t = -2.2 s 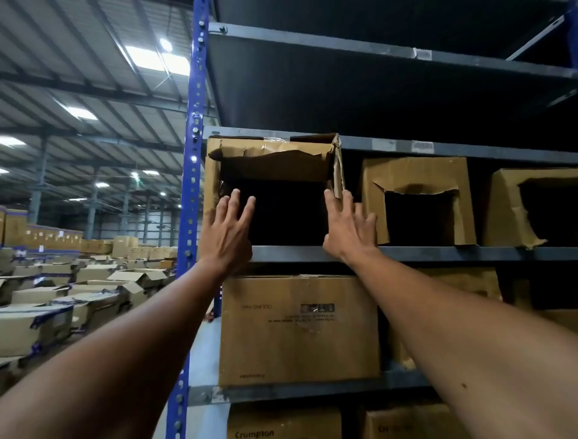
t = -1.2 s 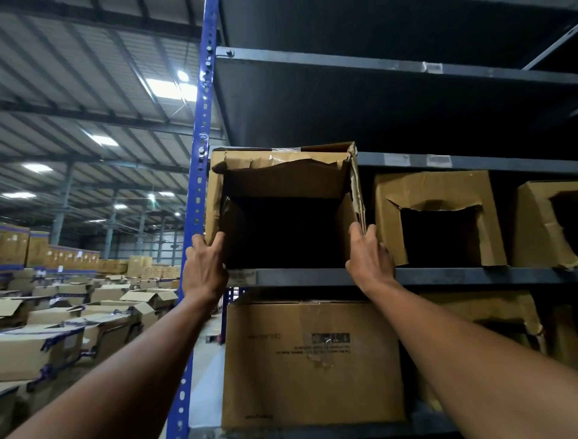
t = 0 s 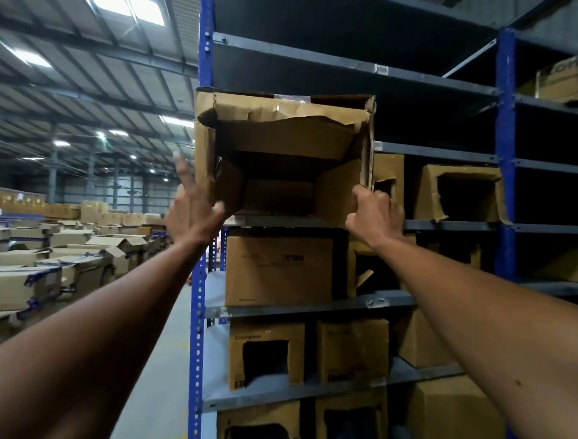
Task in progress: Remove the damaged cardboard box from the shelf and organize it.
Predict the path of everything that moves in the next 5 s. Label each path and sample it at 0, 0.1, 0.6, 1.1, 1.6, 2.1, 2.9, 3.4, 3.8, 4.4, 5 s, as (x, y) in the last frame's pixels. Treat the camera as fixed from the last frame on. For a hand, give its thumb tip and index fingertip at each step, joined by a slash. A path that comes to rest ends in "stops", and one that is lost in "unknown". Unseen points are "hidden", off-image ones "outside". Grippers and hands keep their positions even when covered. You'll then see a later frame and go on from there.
large torn cardboard box: (284, 158) (292, 166) (300, 158) (295, 158) (383, 177) (495, 405) outside outside outside outside (403, 301)
left hand: (216, 202)/(177, 156) (221, 214)/(200, 193) (216, 215)/(203, 202) (204, 226)/(193, 184) (263, 215)/(253, 159) (372, 348)/(373, 302) outside outside outside/(437, 430) (337, 416)/(331, 406) (300, 238)/(294, 219)
right hand: (357, 213)/(354, 202) (363, 226)/(360, 214) (386, 225)/(385, 210) (396, 231)/(387, 201) (484, 265)/(504, 245) outside outside outside outside outside outside

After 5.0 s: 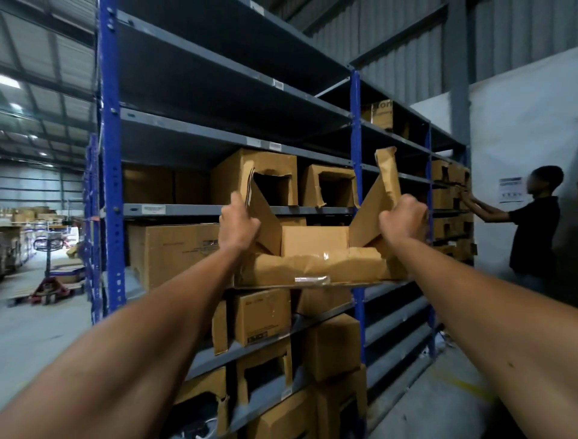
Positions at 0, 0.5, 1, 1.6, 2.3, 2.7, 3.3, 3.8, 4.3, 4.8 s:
large torn cardboard box: (318, 244) (264, 164) (214, 164) (235, 163) (229, 162) (219, 184) (207, 170) (188, 169) (185, 171) (181, 171)
left hand: (253, 215)/(247, 202) (165, 106)/(156, 86) (96, 94)/(82, 66) (147, 96)/(142, 73) (181, 126)/(170, 93) (184, 189)/(165, 136) (175, 171)/(145, 126) (182, 198)/(180, 179) (179, 211)/(177, 193) (172, 208)/(176, 193)
right hand: (393, 211)/(397, 207) (351, 112)/(356, 105) (295, 125)/(299, 116) (314, 131)/(316, 122) (303, 144)/(309, 133) (277, 185)/(297, 161) (219, 214)/(219, 186) (196, 201)/(198, 177) (189, 200)/(196, 192) (200, 209)/(195, 193)

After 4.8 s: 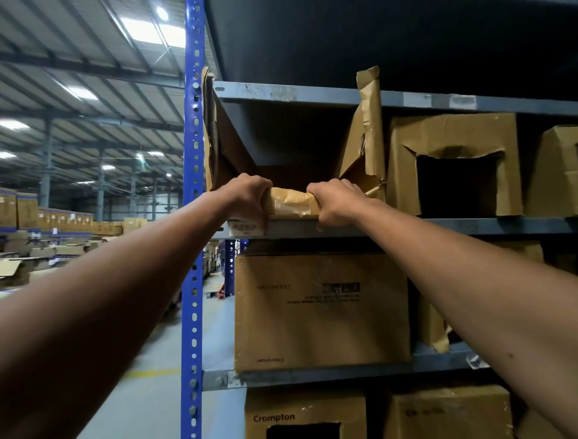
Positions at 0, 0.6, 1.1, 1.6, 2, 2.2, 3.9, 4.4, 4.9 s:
cardboard box with square cutout: (454, 165) (454, 165) (454, 165) (454, 165) (455, 166) (452, 167) hidden outside outside
left hand: (267, 227)/(274, 200) (296, 220)/(291, 157) (436, 196)/(469, 127) (476, 229)/(497, 189) (430, 209)/(421, 200) (422, 208)/(409, 209) unknown
right hand: (316, 227)/(308, 199) (341, 206)/(318, 165) (497, 195)/(480, 137) (538, 232)/(511, 198) (523, 213)/(497, 201) (527, 211)/(490, 200) unknown

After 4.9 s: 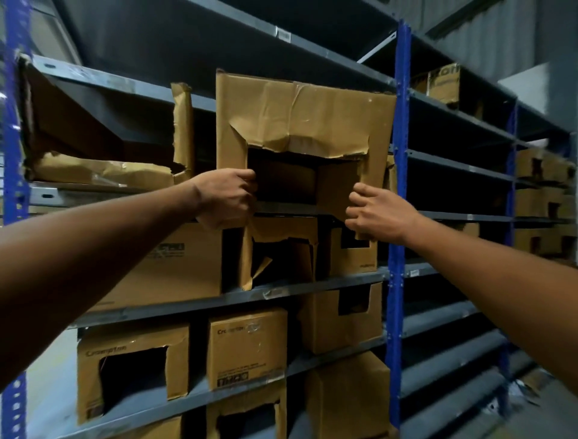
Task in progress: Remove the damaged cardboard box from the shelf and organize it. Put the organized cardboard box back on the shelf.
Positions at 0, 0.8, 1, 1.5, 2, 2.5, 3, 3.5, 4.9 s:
cardboard box with square cutout: (304, 154) (308, 125) (332, 143) (407, 333) outside outside outside outside (320, 218)
left hand: (223, 182)/(218, 195) (215, 211)/(243, 203) (232, 222)/(255, 215) (315, 382)/(361, 369) outside outside outside outside (259, 154)/(232, 127)
right hand: (363, 223)/(353, 216) (396, 217)/(385, 209) (446, 247)/(430, 238) outside outside outside outside outside (441, 165)/(496, 127)

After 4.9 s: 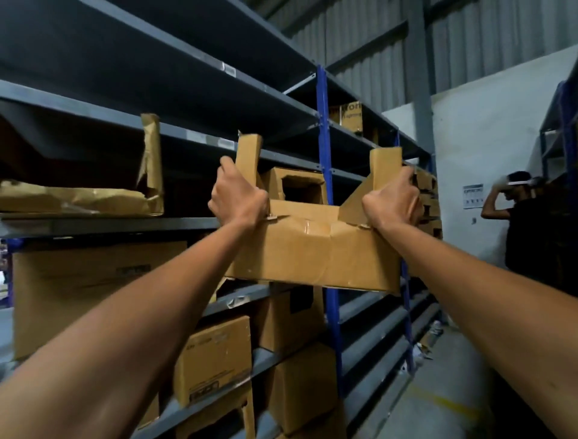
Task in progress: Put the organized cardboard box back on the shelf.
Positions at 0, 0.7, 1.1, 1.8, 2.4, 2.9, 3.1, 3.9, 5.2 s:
cardboard box with square cutout: (314, 231) (273, 165) (276, 150) (237, 190) (223, 174) (209, 171) (206, 169) (186, 158) (186, 158)
left hand: (257, 187)/(237, 167) (210, 118)/(176, 91) (225, 96)/(194, 67) (219, 170)/(194, 138) (228, 167)/(221, 140) (220, 180)/(210, 181) (218, 183)/(213, 178) (266, 225)/(277, 205) (304, 188)/(307, 171)
right hand: (375, 195)/(400, 174) (336, 115)/(359, 86) (347, 97)/(367, 75) (307, 173)/(331, 148) (251, 186)/(258, 184) (229, 186)/(239, 183) (229, 187)/(234, 170) (295, 205)/(292, 177) (309, 191)/(307, 174)

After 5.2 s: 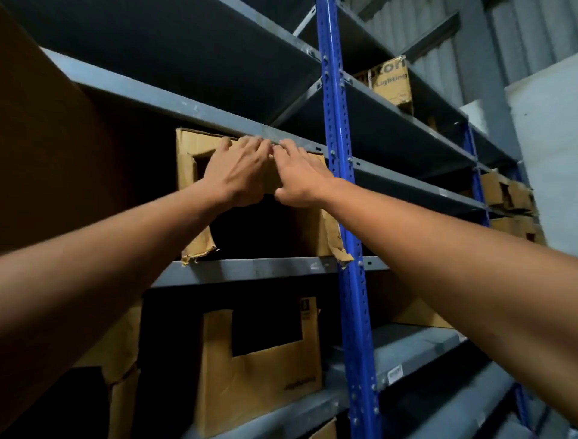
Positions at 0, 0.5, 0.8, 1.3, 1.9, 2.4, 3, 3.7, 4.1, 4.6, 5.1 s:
small cardboard box with ragged edges: (257, 199) (257, 199) (249, 202) (250, 197) (251, 189) hidden hidden hidden hidden hidden hidden
left hand: (263, 183)/(270, 139) (247, 171)/(245, 139) (233, 158)/(230, 140) (233, 135)/(229, 124) (229, 78)/(233, 38) unknown
right hand: (276, 191)/(271, 148) (269, 177)/(265, 139) (257, 169)/(254, 140) (260, 140)/(259, 130) (294, 72)/(284, 56) unknown

